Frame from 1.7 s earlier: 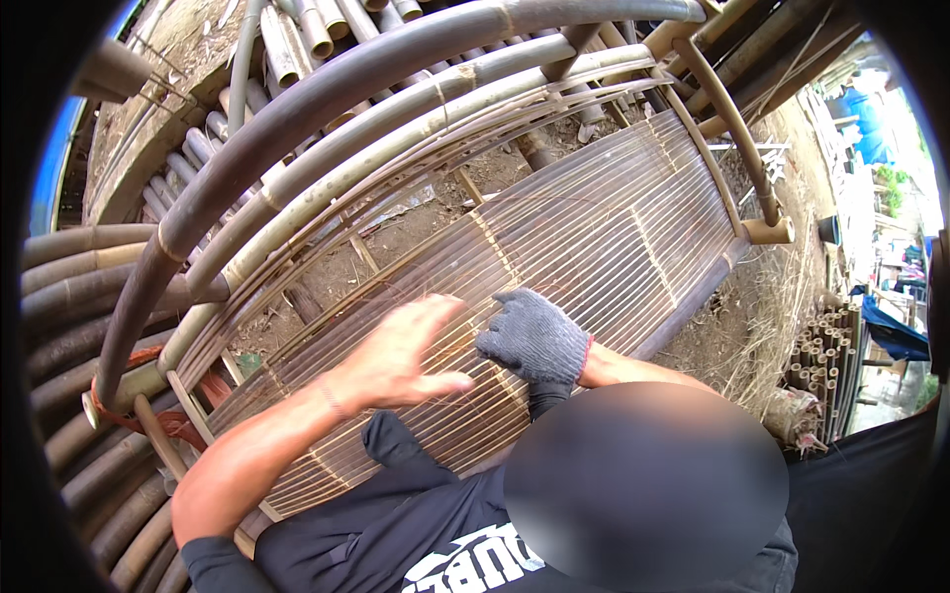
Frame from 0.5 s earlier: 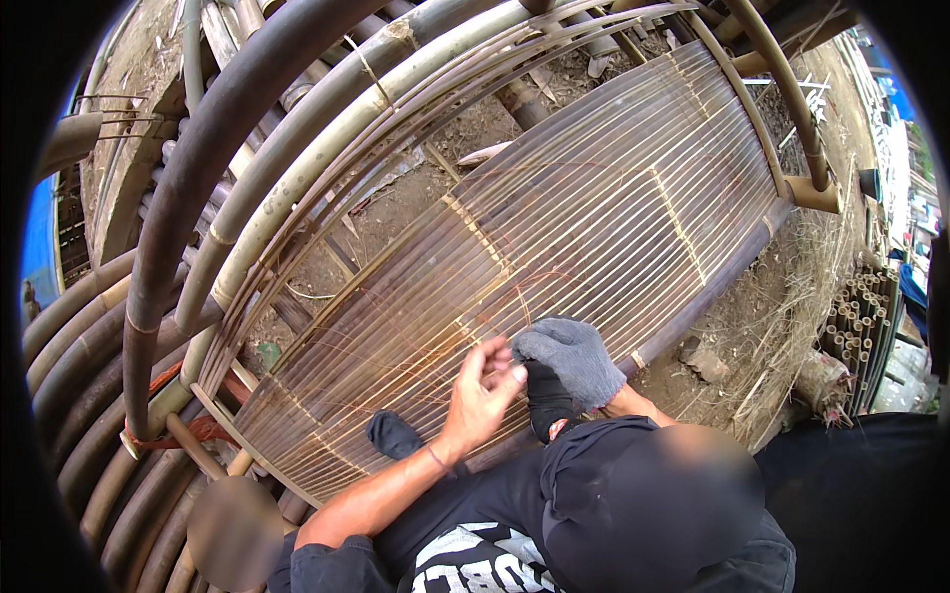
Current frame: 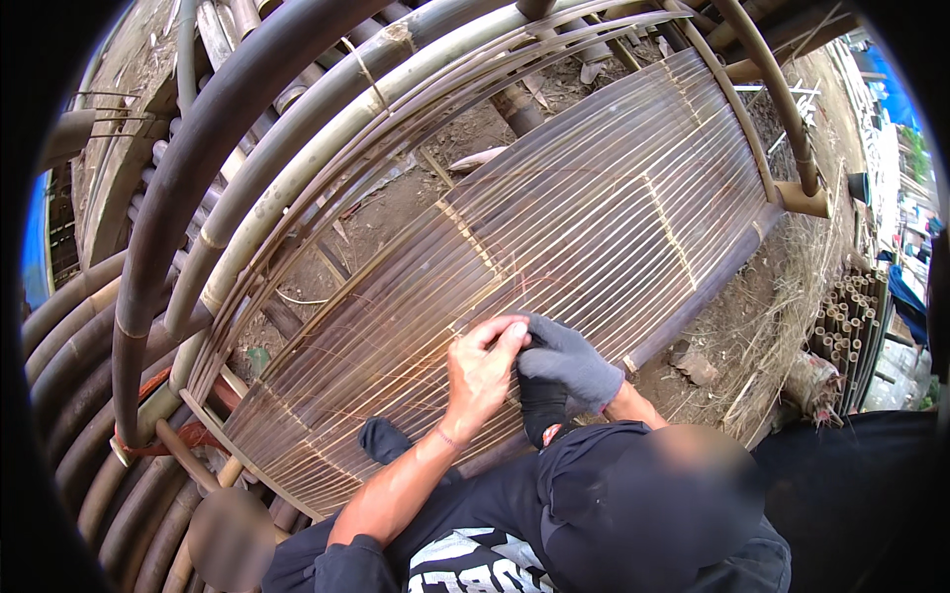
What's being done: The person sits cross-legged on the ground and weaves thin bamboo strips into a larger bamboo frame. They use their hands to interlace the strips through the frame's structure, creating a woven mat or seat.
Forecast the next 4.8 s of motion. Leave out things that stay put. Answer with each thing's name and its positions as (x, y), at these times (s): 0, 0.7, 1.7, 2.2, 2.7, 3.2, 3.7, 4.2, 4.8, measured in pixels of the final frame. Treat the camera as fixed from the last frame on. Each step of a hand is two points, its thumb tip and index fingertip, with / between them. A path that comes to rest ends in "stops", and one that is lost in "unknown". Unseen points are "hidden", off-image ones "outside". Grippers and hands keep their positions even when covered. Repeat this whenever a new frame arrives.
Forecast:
thin reddish binding cord: (525, 301) (533, 291) (527, 299) (537, 282) (380, 316) (345, 399) (192, 464) hidden (79, 465)
left hand: (526, 331)/(528, 327) (502, 305)/(513, 299) (509, 320)/(516, 317) (482, 314)/(493, 313) (358, 354)/(377, 351) (314, 438)/(342, 398) (174, 513)/(185, 472) unknown
right hand: (526, 347)/(514, 326) (557, 324)/(553, 324) (554, 349)/(554, 338) (584, 293)/(588, 285) (657, 369)/(624, 353) (596, 498)/(474, 365) (275, 468)/(223, 429) unknown

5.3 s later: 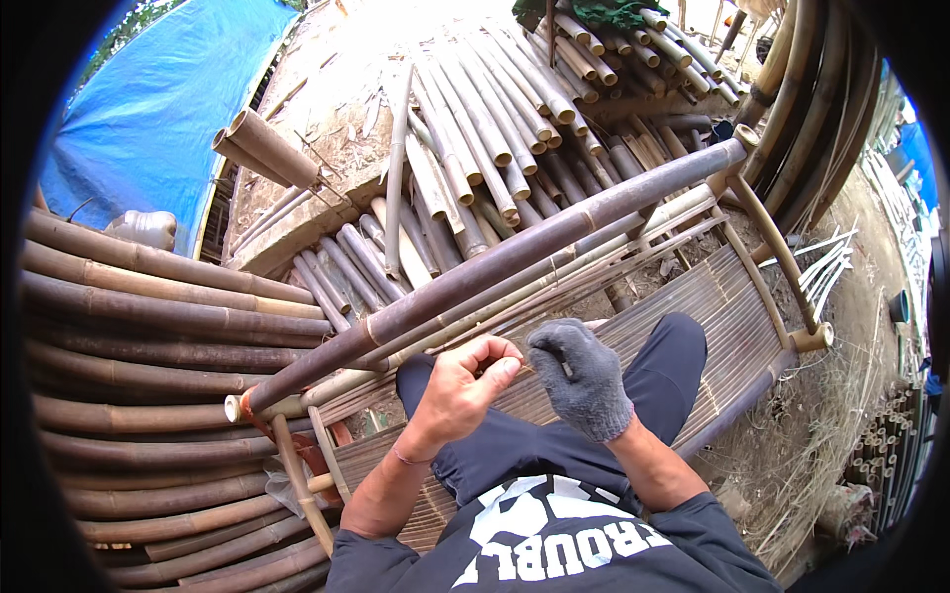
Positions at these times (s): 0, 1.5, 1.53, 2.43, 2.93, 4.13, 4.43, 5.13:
thin reddish binding cord: (527, 366) (514, 364) (513, 362) (529, 348) (604, 344) (502, 387) (508, 382) (493, 378)
left hand: (517, 359)/(519, 356) (503, 368)/(502, 360) (503, 367)/(500, 359) (507, 368)/(507, 364) (587, 398)/(587, 379) (505, 384)/(505, 384) (499, 382)/(505, 379) (488, 378)/(489, 383)
right hand: (543, 355)/(542, 337) (521, 376)/(522, 362) (521, 375)/(523, 362) (569, 326)/(572, 327) (755, 285)/(726, 258) (520, 374)/(520, 373) (529, 374)/(528, 373) (504, 379)/(500, 364)

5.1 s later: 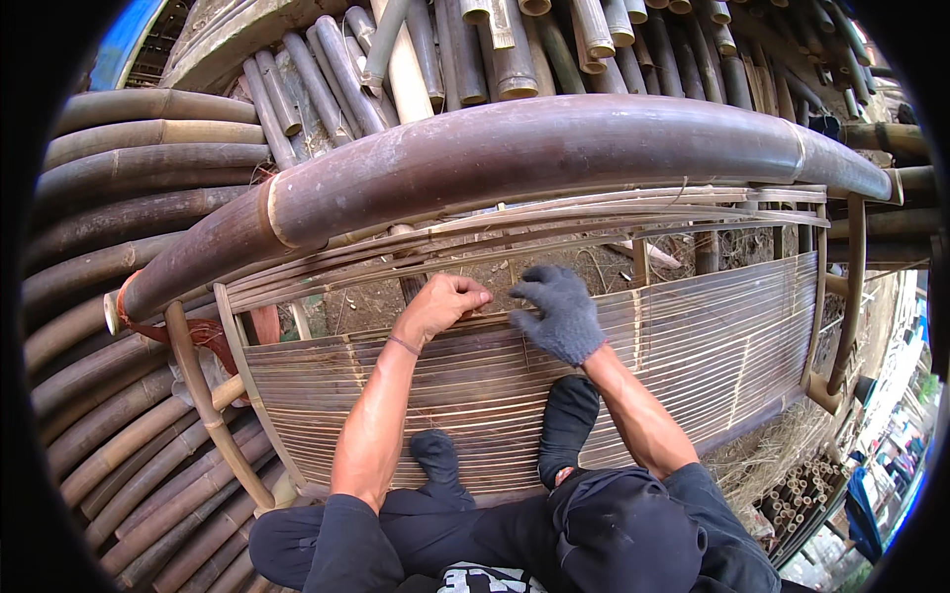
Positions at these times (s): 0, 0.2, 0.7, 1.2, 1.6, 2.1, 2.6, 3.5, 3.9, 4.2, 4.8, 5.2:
thin reddish binding cord: (497, 301) (500, 298) (560, 333) (572, 322) (526, 314) (573, 340) (528, 318) (541, 318) (544, 317) (542, 319) (521, 300) (505, 321)
left hand: (487, 296)/(485, 301) (497, 292)/(501, 297) (499, 291)/(498, 282) (507, 307)/(500, 315) (507, 313)/(501, 318) (514, 313)/(507, 298) (513, 314)/(515, 311) (514, 318)/(511, 312) (514, 337)/(505, 314) (514, 341)/(504, 313) (514, 336)/(504, 311) (512, 337)/(515, 305)
right hand: (518, 312)/(516, 284) (499, 308)/(504, 290) (713, 455)/(720, 466) (726, 508)/(735, 509) (540, 341)/(559, 330) (726, 434)/(736, 429) (536, 324)/(551, 323) (552, 318)/(565, 325) (555, 331)/(576, 332) (550, 332)/(577, 334) (540, 297)/(532, 295) (482, 338)/(494, 355)

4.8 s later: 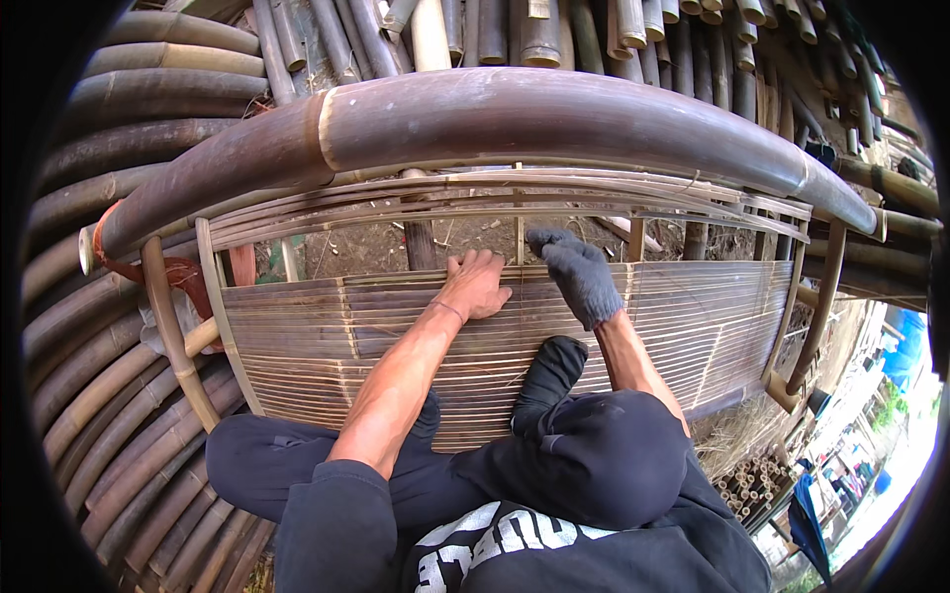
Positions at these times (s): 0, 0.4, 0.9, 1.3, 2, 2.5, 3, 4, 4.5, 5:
thin reddish binding cord: (525, 258) (508, 276) (533, 278) hidden hidden hidden hidden hidden hidden hidden
thin reddish binding cord: hidden hidden hidden hidden (476, 331) (365, 259) (337, 253) (311, 281) (296, 288) (468, 340)
left hand: (507, 293)/(498, 268) (504, 293)/(510, 263) (506, 286)/(496, 243) (377, 317)/(386, 306) (414, 346)/(410, 337) (256, 241)/(257, 244) (286, 268)/(291, 284) (296, 282)/(300, 281) (296, 289)/(301, 293) (284, 262)/(291, 260)
right hand: (545, 257)/(536, 255) (485, 290)/(493, 309) (576, 272)/(580, 292) (642, 324)/(630, 325) (543, 333)/(549, 307) (557, 287)/(556, 284) (391, 242)/(410, 241) (341, 302)/(342, 299) (303, 294)/(302, 284) (629, 508)/(638, 504)

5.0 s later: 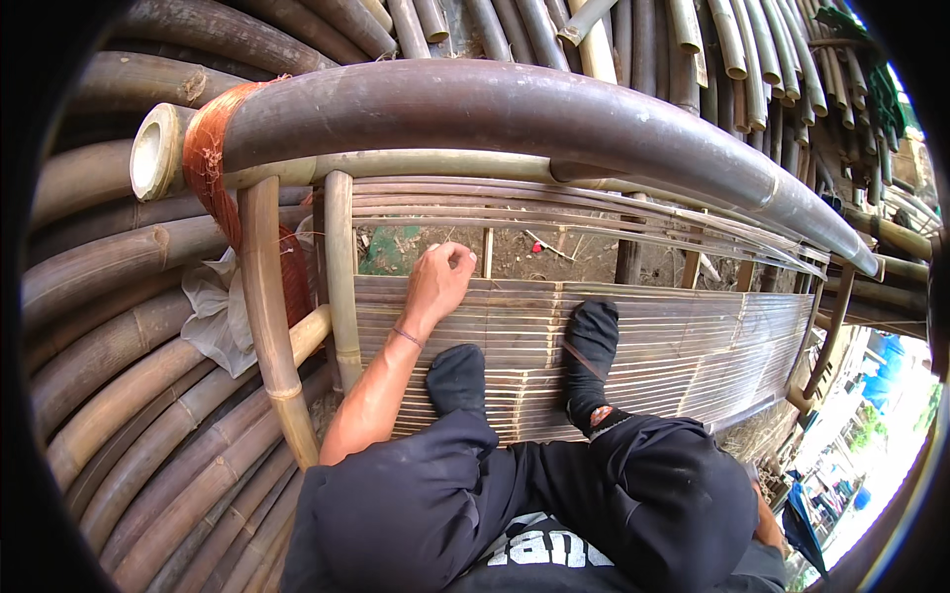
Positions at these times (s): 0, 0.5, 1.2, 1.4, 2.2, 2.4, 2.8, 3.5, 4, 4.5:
thin reddish binding cord: (572, 351) (518, 300) (485, 276) (490, 267) hidden hidden hidden hidden hidden hidden
long thin bamboo strip: hidden hidden hidden hidden hidden (655, 258) (670, 290) (680, 280) (684, 268) (682, 287)
left hand: (470, 254)/(467, 254) (477, 280)/(470, 286) (481, 285)/(476, 282) (481, 284)/(475, 285) (454, 263)/(450, 235) (438, 246)/(436, 218) (448, 257)/(437, 256) (454, 247)/(425, 251) (452, 245)/(422, 251) (462, 262)/(454, 261)
right hand: (723, 484)/(727, 481) (565, 327)/(573, 302) (519, 284)/(514, 285) (528, 241)/(518, 258) (587, 276)/(585, 291) (660, 236)/(653, 245) (668, 275)/(660, 281) (668, 264)/(669, 273) (678, 246)/(677, 264) (680, 260)/(680, 274)

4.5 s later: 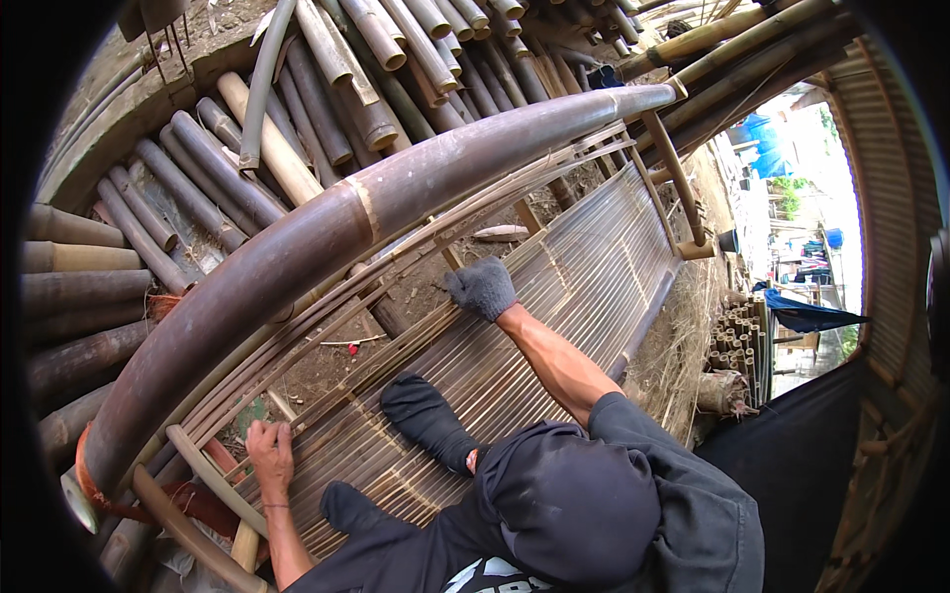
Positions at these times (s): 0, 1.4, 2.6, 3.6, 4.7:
thin reddish binding cord: hidden (299, 405) (459, 404) (308, 421) hidden
long thin bamboo strip: (460, 301) (413, 337) stops
left hand: (284, 427)/(282, 428) (290, 414)/(292, 409) (300, 426)/(298, 424) (310, 426)/(313, 428) (354, 439)/(346, 414)
right hand: (447, 276)/(461, 284) (310, 402)/(309, 401) (678, 355)/(672, 367) (313, 412)/(314, 408) (427, 360)/(438, 367)

